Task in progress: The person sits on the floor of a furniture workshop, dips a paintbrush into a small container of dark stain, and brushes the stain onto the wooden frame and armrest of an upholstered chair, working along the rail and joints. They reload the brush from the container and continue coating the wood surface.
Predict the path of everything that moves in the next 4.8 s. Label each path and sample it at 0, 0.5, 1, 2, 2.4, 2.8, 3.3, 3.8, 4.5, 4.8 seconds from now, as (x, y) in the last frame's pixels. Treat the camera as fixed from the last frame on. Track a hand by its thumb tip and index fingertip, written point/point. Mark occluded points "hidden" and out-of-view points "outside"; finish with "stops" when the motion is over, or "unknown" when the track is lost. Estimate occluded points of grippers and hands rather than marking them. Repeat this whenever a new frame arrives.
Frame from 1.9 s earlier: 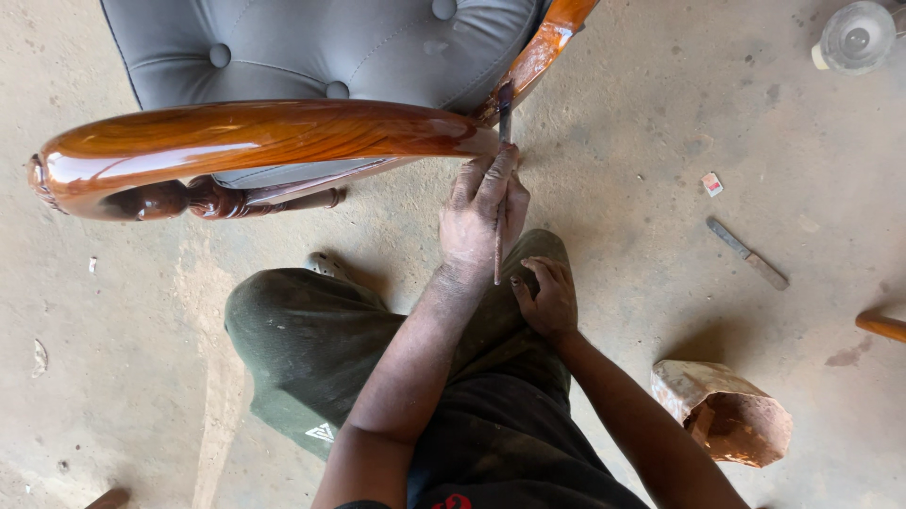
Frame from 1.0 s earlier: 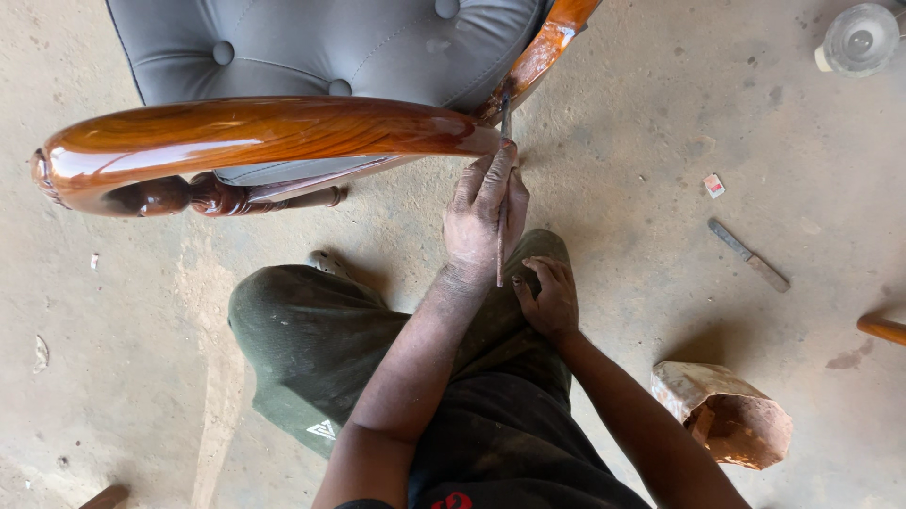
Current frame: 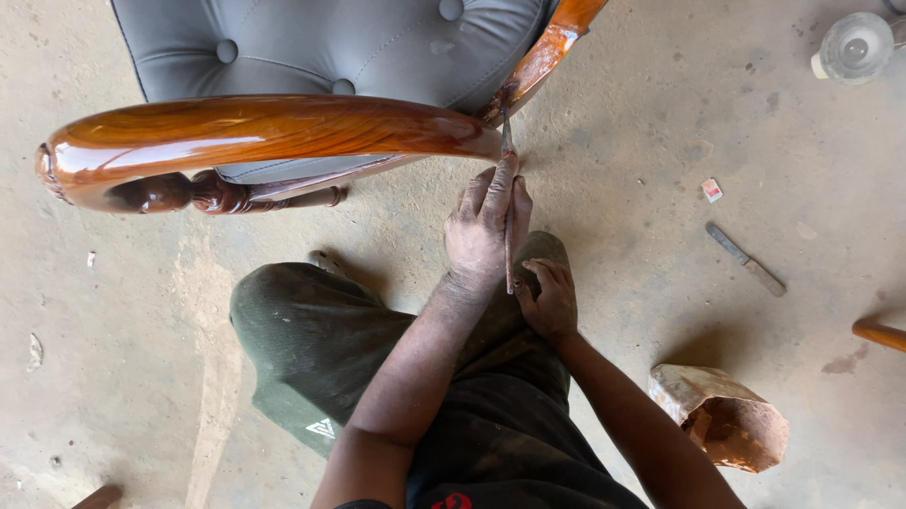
thin paintbrush: (508, 192) (512, 190) (501, 190) (524, 181) (523, 193) (458, 298) (423, 330) stops
left hand: (520, 184)/(510, 153) (518, 171)/(503, 141) (513, 176)/(498, 147) (534, 176)/(533, 138) (533, 184)/(534, 150) (480, 286)/(472, 260) (438, 315)/(431, 301) (440, 313)/(431, 299) stops
right hand: (517, 282)/(529, 264) (516, 279)/(530, 263) (516, 280)/(528, 263) (517, 279)/(530, 262) (521, 280)/(532, 262) (510, 258)/(520, 242) (504, 201)/(548, 169) (510, 189)/(552, 161) (507, 194)/(535, 155) (513, 198)/(549, 164)

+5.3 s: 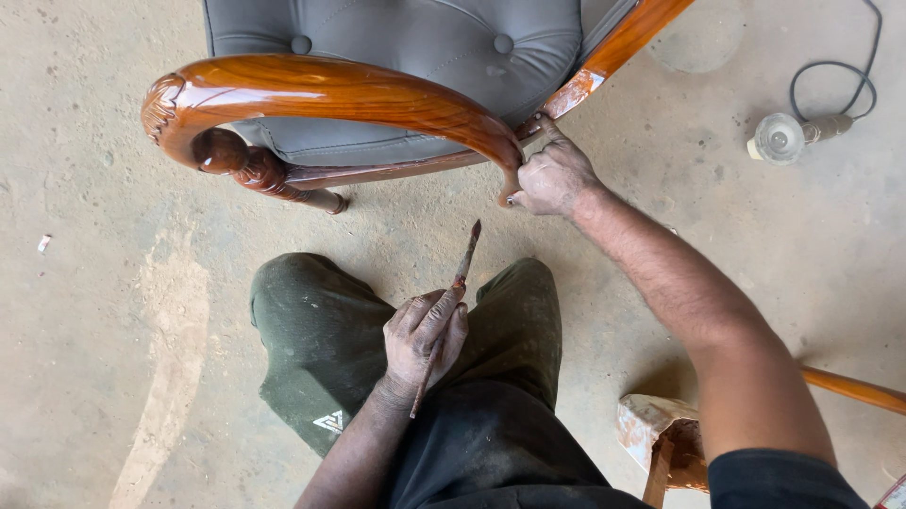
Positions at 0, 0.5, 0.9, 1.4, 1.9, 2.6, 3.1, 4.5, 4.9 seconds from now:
thin paintbrush: (446, 317) (445, 318) (448, 316) (445, 316) (406, 329) (281, 346) (283, 347) (276, 383) (267, 393)
left hand: (461, 305)/(458, 287) (460, 304)/(459, 283) (460, 304)/(461, 285) (461, 302)/(459, 285) (421, 317)/(413, 303) (293, 338)/(276, 327) (299, 339)/(278, 329) (292, 380)/(272, 363) (282, 389)/(266, 372)
right hand: (512, 204)/(552, 186) (519, 211)/(552, 191) (521, 216)/(548, 189) (525, 201)/(562, 193) (454, 267)/(495, 244) (309, 258)/(338, 233) (288, 258)/(329, 236) (348, 255)/(377, 226) (420, 239)/(444, 235)

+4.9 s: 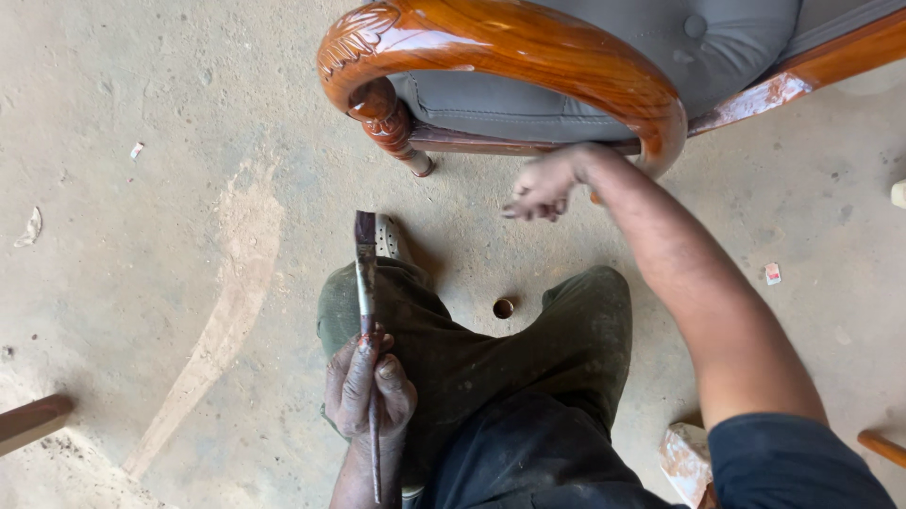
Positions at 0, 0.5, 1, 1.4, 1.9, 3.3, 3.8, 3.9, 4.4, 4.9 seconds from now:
thin paintbrush: (371, 356) (370, 361) (363, 361) (353, 366) (327, 372) (328, 361) (309, 351) (335, 312) (433, 281) (472, 312)
left hand: (387, 355)/(371, 334) (385, 361)/(368, 341) (377, 365)/(360, 345) (372, 376)/(355, 357) (340, 386)/(322, 365) (341, 349)/(326, 330) (323, 346)/(306, 327) (347, 309)/(338, 291) (443, 287)/(449, 286) (475, 318)/(486, 311)
right hand: (515, 220)/(537, 220) (485, 211)/(516, 214) (458, 227)/(484, 220) (462, 231)/(481, 225) (498, 242)/(524, 233) (554, 228)/(557, 243) (584, 247)/(582, 236) (590, 257)/(589, 244) (494, 340)/(522, 292) (499, 328)/(517, 302)

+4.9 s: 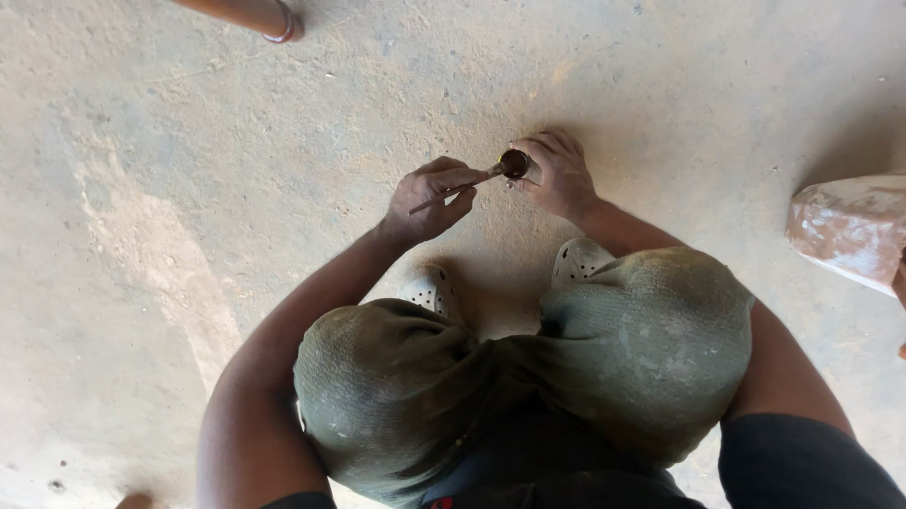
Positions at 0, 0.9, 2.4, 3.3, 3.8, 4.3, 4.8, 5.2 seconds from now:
thin paintbrush: (462, 187) (648, 217) outside outside outside outside outside outside
small round container of dark stain: (515, 164) (777, 282) outside outside outside outside outside outside
left hand: (471, 192)/(480, 175) (657, 234)/(695, 232) outside outside outside outside outside outside
right hand: (510, 188)/(516, 144) (721, 283)/(778, 246) outside outside outside outside outside outside

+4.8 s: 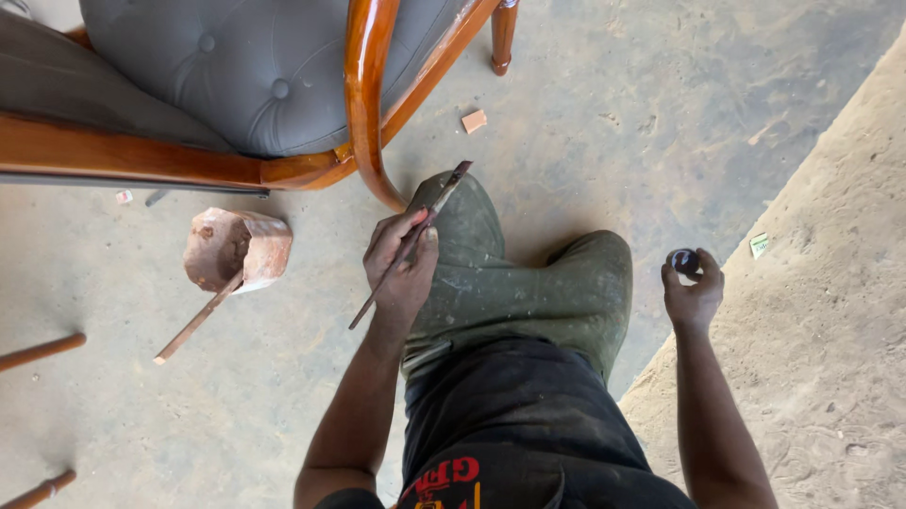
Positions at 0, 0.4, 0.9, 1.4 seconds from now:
thin paintbrush: (411, 243) (446, 197) (489, 158) (484, 165)
small round container of dark stain: (684, 262) (722, 235) (786, 205) (700, 85)
left hand: (430, 231)/(419, 212) (466, 186)/(466, 175) (512, 151)/(512, 134) (500, 153)/(493, 141)
right hand: (666, 263)/(704, 246) (701, 227)/(743, 223) (767, 200)/(798, 198) (680, 84)/(711, 58)

